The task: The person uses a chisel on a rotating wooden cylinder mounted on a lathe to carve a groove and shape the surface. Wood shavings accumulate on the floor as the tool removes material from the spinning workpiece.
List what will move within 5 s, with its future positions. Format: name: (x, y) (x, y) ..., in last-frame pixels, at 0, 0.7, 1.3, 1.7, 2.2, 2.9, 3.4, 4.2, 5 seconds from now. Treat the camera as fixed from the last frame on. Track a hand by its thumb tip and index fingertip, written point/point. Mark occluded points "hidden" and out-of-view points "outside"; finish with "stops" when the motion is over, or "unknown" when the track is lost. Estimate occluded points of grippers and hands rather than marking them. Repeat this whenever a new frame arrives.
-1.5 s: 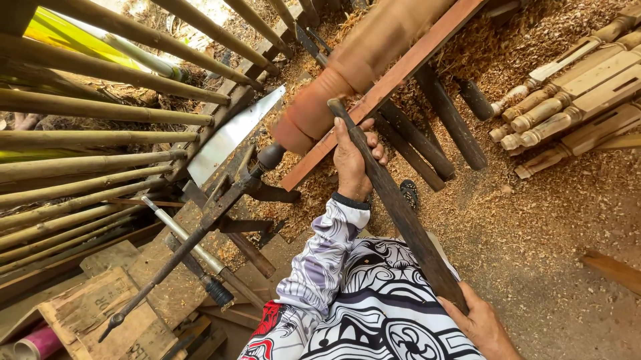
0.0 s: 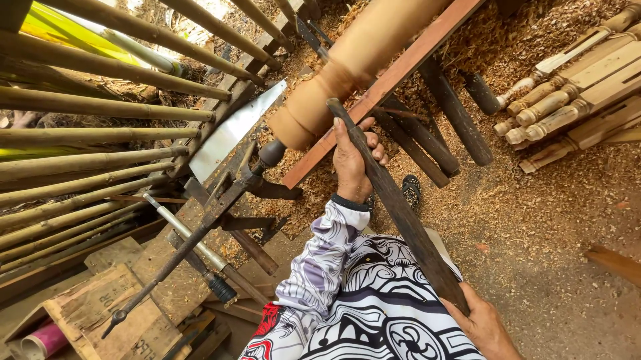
left hand: (334, 122)/(372, 121) (332, 129)/(361, 122) (332, 127)/(367, 123) (332, 124)/(371, 124) (334, 131)/(363, 125) (330, 130)/(365, 126) (329, 127)/(367, 126) (330, 134)/(360, 126) (329, 128)/(367, 127)

